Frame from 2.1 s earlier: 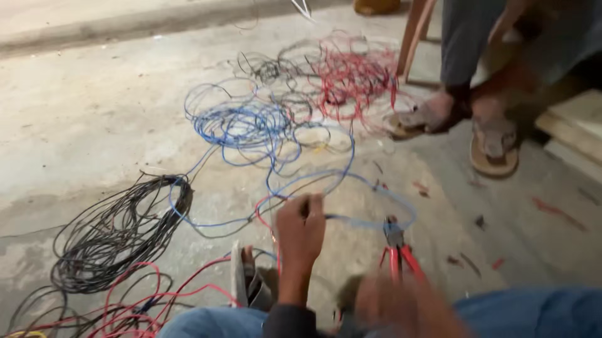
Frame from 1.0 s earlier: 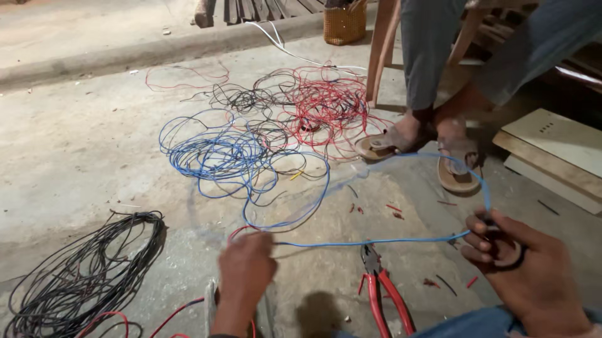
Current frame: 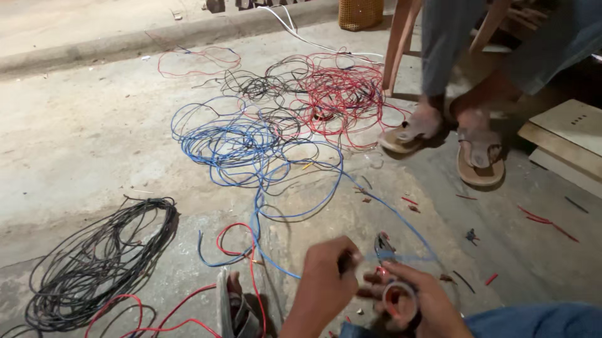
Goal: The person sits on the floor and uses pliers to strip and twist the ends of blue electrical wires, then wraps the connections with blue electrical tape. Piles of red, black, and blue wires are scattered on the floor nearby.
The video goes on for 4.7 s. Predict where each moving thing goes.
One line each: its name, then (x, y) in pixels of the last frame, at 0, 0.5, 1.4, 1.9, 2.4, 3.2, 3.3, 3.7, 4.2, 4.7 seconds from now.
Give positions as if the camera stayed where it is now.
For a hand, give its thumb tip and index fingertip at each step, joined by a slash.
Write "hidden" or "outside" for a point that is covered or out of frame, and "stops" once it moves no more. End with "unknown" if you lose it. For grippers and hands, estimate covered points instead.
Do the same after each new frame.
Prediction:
blue electrical wire: (386, 257) (372, 244) (391, 252) (396, 252) (402, 273) (411, 252) (414, 250) (393, 281) (385, 261) (386, 263)
roll of blue electrical tape: (400, 301) (426, 276) (431, 278) (439, 273) (433, 303) (413, 282) (411, 283) (389, 285) (395, 287) (393, 287)
left hand: (351, 261)/(351, 256) (339, 250)/(346, 252) (377, 258)/(383, 261) (379, 258)/(384, 260) (386, 270)/(400, 268) (401, 276)/(397, 259) (399, 279)/(399, 258) (389, 300)/(388, 269) (396, 275)/(381, 274) (392, 279)/(384, 265)
right hand: (385, 262)/(371, 278) (424, 247)/(411, 245) (405, 260)/(400, 255) (419, 253)/(409, 258) (415, 264)/(410, 286) (415, 264)/(405, 265) (412, 263)/(404, 271) (401, 289)/(402, 288) (402, 268)/(398, 264) (403, 278)/(400, 266)

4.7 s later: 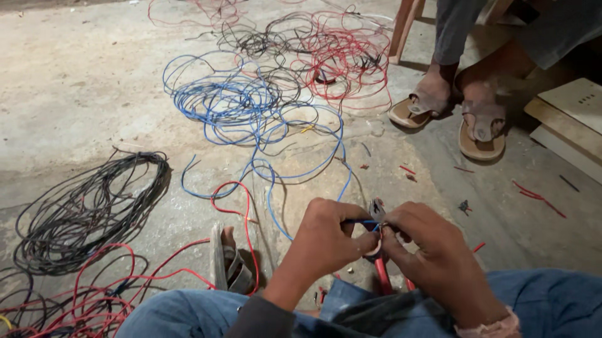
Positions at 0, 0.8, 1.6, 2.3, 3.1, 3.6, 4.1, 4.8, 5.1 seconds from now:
blue electrical wire: (371, 223) (360, 224) (358, 229) (354, 235) (353, 206) (374, 211) (368, 218) (354, 225) (352, 225)
roll of blue electrical tape: (374, 247) (372, 246) (373, 251) (369, 247) (365, 246) (372, 249) (370, 241) (365, 241) (362, 246)
left hand: (374, 239)/(368, 225) (369, 241)/(355, 231) (348, 243)/(354, 230) (343, 246)/(349, 235) (357, 232)/(371, 222) (374, 227)/(386, 199) (370, 238)/(370, 197) (332, 229)/(343, 225) (329, 229)/(344, 227)
right hand: (385, 238)/(385, 226) (377, 235)/(374, 222) (377, 234)/(364, 249) (371, 242)/(373, 269) (406, 215)/(392, 205) (412, 221)/(396, 186) (375, 252)/(370, 209) (360, 247)/(359, 222) (363, 241)/(360, 229)

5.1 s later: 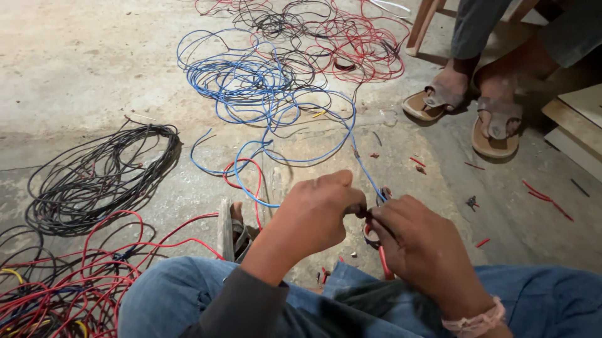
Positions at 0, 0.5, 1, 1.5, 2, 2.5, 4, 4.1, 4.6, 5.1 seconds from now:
blue electrical wire: (365, 212) (367, 223) (364, 181) (354, 170) (357, 171) (354, 180) (367, 194) (375, 203) (370, 183) (375, 200)
roll of blue electrical tape: (373, 235) (375, 238) (375, 233) (366, 231) (359, 203) (355, 206) (386, 181) (373, 190) (371, 204) (369, 198)
left hand: (341, 214)/(357, 214) (344, 221)/(356, 218) (355, 191)/(355, 185) (343, 174)/(339, 175) (350, 189)/(349, 178) (345, 188)/(342, 186) (357, 198)/(352, 192) (357, 202)/(355, 195) (359, 183)/(353, 184) (364, 200)/(356, 196)
right hand: (376, 229)/(373, 217) (384, 236)/(378, 230) (381, 197)/(375, 175) (374, 243)/(366, 233) (362, 211)/(357, 212) (358, 218)/(355, 218) (401, 203)/(388, 182) (382, 217)/(380, 187) (380, 202)/(394, 199) (375, 219)/(372, 199)

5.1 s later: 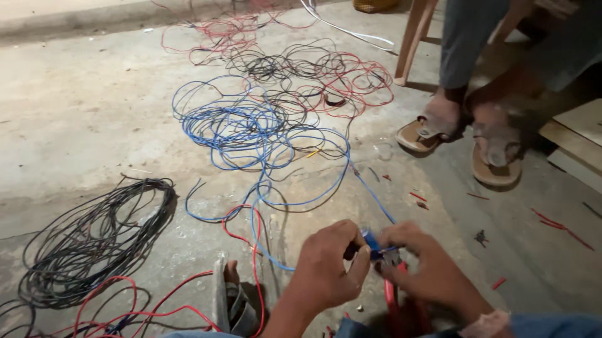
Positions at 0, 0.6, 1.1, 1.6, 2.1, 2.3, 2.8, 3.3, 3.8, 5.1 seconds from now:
blue electrical wire: (378, 250) (374, 234) (368, 242) (377, 228) (387, 237) (369, 240) (380, 229) (372, 233) (384, 239) (390, 246)
roll of blue electrical tape: (373, 244) (388, 243) (381, 246) (393, 241) (397, 212) (385, 251) (393, 245) (384, 246) (382, 235) (386, 244)
left hand: (366, 250)/(357, 247) (370, 233)/(364, 240) (374, 249)/(365, 252) (370, 233)/(363, 236) (375, 242)/(372, 236) (366, 242)/(361, 237) (372, 236)/(370, 228) (363, 245)/(358, 244) (381, 262)/(368, 260) (380, 258)/(374, 256)
right hand: (380, 268)/(375, 245) (387, 243)/(396, 236) (395, 272)/(394, 242) (388, 246)/(420, 229) (407, 257)/(404, 218) (373, 264)/(384, 249) (395, 243)/(433, 238) (376, 250)/(383, 239) (396, 253)/(393, 241) (392, 257)/(386, 249)

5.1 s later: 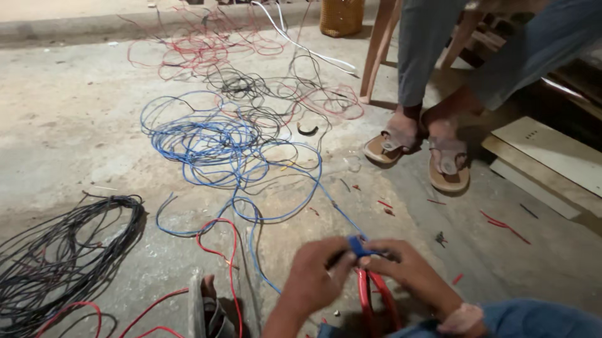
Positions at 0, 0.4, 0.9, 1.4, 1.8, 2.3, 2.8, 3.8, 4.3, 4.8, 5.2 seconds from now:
blue electrical wire: (362, 249) (352, 256) (346, 262) (347, 255) (354, 252) (355, 254) (353, 253) (353, 250) (349, 255) (352, 250) (344, 258)
roll of blue electrical tape: (358, 248) (358, 275) (351, 254) (327, 242) (363, 272) (349, 248) (345, 263) (343, 241) (353, 274) (346, 232) (337, 253)
left hand: (354, 259)/(348, 258) (344, 260)/(345, 259) (363, 276)/(364, 270) (337, 236)/(336, 256) (342, 240)/(349, 246) (366, 268)/(356, 235) (349, 245)/(335, 247) (348, 231)/(352, 253) (343, 242)/(337, 243) (341, 240)/(339, 235) (332, 233)/(328, 256)
right hand: (364, 259)/(358, 252) (364, 252)/(363, 251) (357, 251)/(353, 255) (354, 258)/(354, 255) (366, 250)/(366, 242) (362, 245)/(360, 248) (363, 251)/(363, 251) (362, 250)/(359, 253) (360, 261)/(353, 249) (356, 260)/(350, 242) (360, 266)/(349, 254)

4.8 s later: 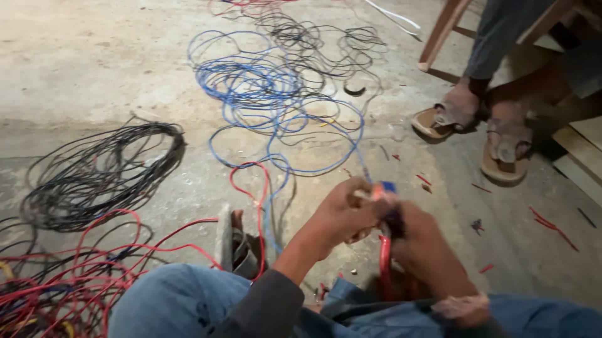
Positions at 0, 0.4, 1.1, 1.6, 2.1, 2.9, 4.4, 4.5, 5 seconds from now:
blue electrical wire: (386, 216) (373, 223) (382, 210) (385, 213) (391, 204) (402, 207) (384, 215) (394, 214) (361, 205)
roll of blue electrical tape: (385, 196) (366, 217) (367, 202) (388, 234) (374, 187) (390, 193) (405, 210) (407, 214) (379, 220)
left hand: (378, 203)/(375, 198) (366, 196)/(356, 218) (368, 181)/(370, 210) (381, 205)/(377, 209) (388, 193)/(382, 205) (376, 192)/(390, 202) (381, 216)/(383, 215) (385, 226)/(386, 216) (368, 212)/(356, 201)
right hand: (386, 227)/(384, 208) (390, 234)/(381, 219) (397, 219)/(388, 210) (400, 219)/(391, 209) (404, 210)/(399, 204) (411, 208)/(409, 199) (403, 209)/(400, 216) (412, 204)/(404, 209) (372, 236)/(373, 219)

